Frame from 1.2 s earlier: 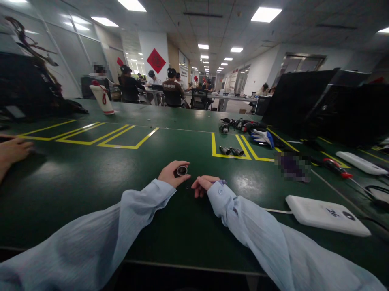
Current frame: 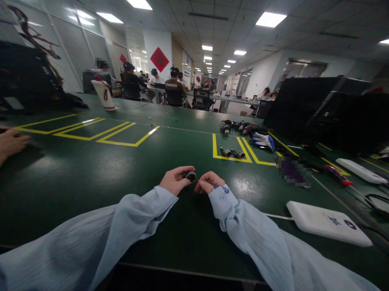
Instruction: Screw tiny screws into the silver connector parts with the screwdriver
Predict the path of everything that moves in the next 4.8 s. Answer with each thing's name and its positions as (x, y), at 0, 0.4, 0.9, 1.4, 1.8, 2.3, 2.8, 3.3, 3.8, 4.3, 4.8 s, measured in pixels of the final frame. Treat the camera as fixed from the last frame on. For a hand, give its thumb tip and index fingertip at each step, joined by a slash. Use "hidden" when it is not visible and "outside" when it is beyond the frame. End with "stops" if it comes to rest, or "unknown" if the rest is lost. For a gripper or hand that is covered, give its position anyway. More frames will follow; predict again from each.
silver connector: (190, 176) (190, 176) (190, 178) (189, 175) (188, 176) (185, 159) (189, 161) stops
purple-handled screwdriver: (211, 185) (212, 186) (210, 187) (209, 190) (208, 190) (205, 166) (204, 168) (201, 165) stops
left hand: (193, 181)/(194, 168) (191, 183)/(195, 170) (188, 183)/(195, 171) (192, 180)/(193, 167) (192, 178)/(193, 167) (194, 163)/(193, 155) (195, 165)/(196, 159) (193, 164)/(195, 158) (192, 164)/(195, 159) (192, 163)/(195, 158) (195, 164)/(192, 161)
right hand: (199, 181)/(200, 184) (198, 184)/(199, 186) (196, 184)/(199, 186) (195, 184)/(196, 187) (194, 184)/(196, 187) (201, 162)/(194, 164) (199, 165)/(195, 168) (202, 162)/(200, 163) (200, 163)/(198, 164) (199, 163)/(196, 164) (204, 162)/(200, 166)

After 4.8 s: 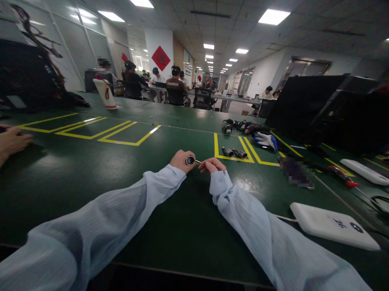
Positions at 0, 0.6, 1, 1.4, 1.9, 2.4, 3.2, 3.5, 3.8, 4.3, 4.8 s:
purple-handled screwdriver: (204, 164) (175, 198) (193, 169) (205, 165) (204, 171) (200, 166) stops
right hand: (206, 162)/(202, 166) (149, 232)/(150, 229) (192, 177)/(189, 176) (208, 161)/(209, 166) (197, 168)/(198, 172) (201, 163)/(203, 166) (202, 164)/(204, 166) (200, 165)/(202, 168) (202, 164)/(204, 167) (200, 164)/(202, 168) (203, 163)/(205, 167)

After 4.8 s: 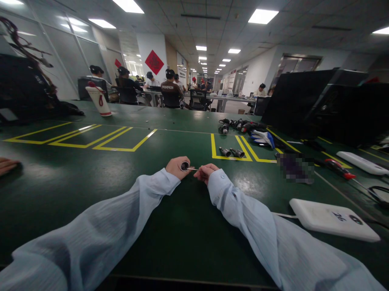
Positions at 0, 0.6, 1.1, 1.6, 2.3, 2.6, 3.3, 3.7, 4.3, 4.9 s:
silver connector: (184, 167) (187, 176) (181, 168) (174, 159) (184, 166) (191, 176) (194, 179) (194, 179) (194, 184) (198, 197)
purple-handled screwdriver: (197, 170) (207, 166) (202, 171) (192, 234) (224, 190) (227, 190) (220, 194) (220, 196) (220, 194) (223, 191)
left hand: (194, 168)/(187, 168) (194, 182)/(191, 174) (185, 181)/(193, 174) (175, 160)/(178, 155) (187, 165)/(188, 160) (194, 176)/(197, 172) (197, 177)/(199, 175) (196, 178)/(200, 175) (197, 179)/(200, 181) (205, 195)/(206, 198)
right hand: (199, 165)/(202, 170) (209, 164)/(209, 165) (200, 174)/(198, 174) (184, 235)/(180, 229) (214, 184)/(211, 199) (216, 182)/(218, 199) (206, 193)/(209, 206) (205, 194)/(206, 207) (207, 191)/(208, 205) (209, 187)/(209, 200)

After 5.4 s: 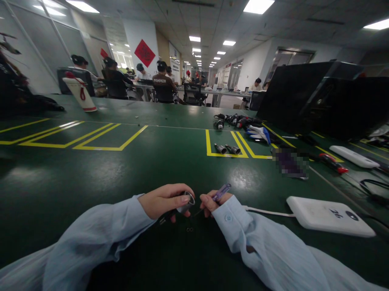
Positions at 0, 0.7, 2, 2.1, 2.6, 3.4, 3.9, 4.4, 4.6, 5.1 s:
silver connector: (185, 203) (182, 200) (185, 189) (184, 190) (183, 190) (180, 185) (181, 181) (185, 185) (185, 188) (183, 191)
purple-handled screwdriver: (217, 197) (218, 197) (213, 202) (212, 203) (211, 203) (200, 198) (203, 191) (216, 193) (214, 197) (209, 209)
left hand: (193, 199)/(194, 200) (189, 194)/(192, 195) (188, 195)/(191, 180) (188, 193)/(190, 180) (188, 192)/(189, 182) (184, 186)/(185, 177) (184, 184)/(184, 174) (188, 189)/(187, 177) (188, 188)/(188, 178) (187, 189)/(189, 182)
right hand: (199, 194)/(200, 208) (201, 195)/(201, 206) (191, 195)/(189, 203) (189, 196)/(187, 204) (189, 196)/(189, 204) (185, 204)/(193, 216) (193, 184)/(196, 200) (196, 188)/(193, 192) (193, 192)/(188, 196) (188, 201)/(184, 202)

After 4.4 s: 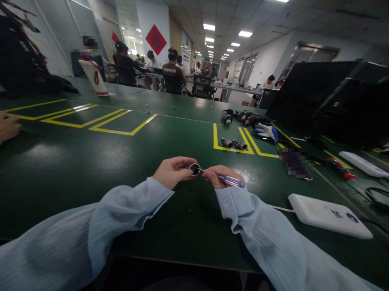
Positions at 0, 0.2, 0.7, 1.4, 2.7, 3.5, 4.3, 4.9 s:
silver connector: (194, 170) (194, 172) (192, 174) (188, 168) (194, 171) (190, 167) (183, 145) (188, 153)
purple-handled screwdriver: (224, 179) (222, 182) (217, 191) (209, 182) (219, 183) (222, 185) (207, 151) (206, 162)
left hand: (197, 173)/(196, 163) (197, 172)/(197, 164) (196, 172)/(198, 167) (192, 166)/(192, 161) (196, 172)/(196, 164) (193, 167)/(195, 160) (191, 149)/(187, 144) (194, 158)/(189, 156)
right hand: (205, 172)/(202, 176) (203, 175)/(197, 179) (198, 182)/(194, 183) (193, 184)/(197, 197) (201, 176)/(197, 178) (205, 176)/(200, 178) (209, 151)/(212, 151) (199, 159)/(200, 160)

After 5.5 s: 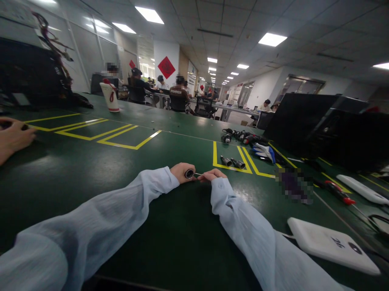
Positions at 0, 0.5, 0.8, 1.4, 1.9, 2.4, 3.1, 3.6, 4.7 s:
right hand: (204, 174)/(205, 177) (198, 180)/(199, 183) (206, 174)/(208, 177) (204, 174)/(207, 177) (202, 175)/(204, 179) (203, 173)/(205, 177) (196, 178)/(196, 181) (202, 175)/(203, 181) (201, 175)/(201, 180)

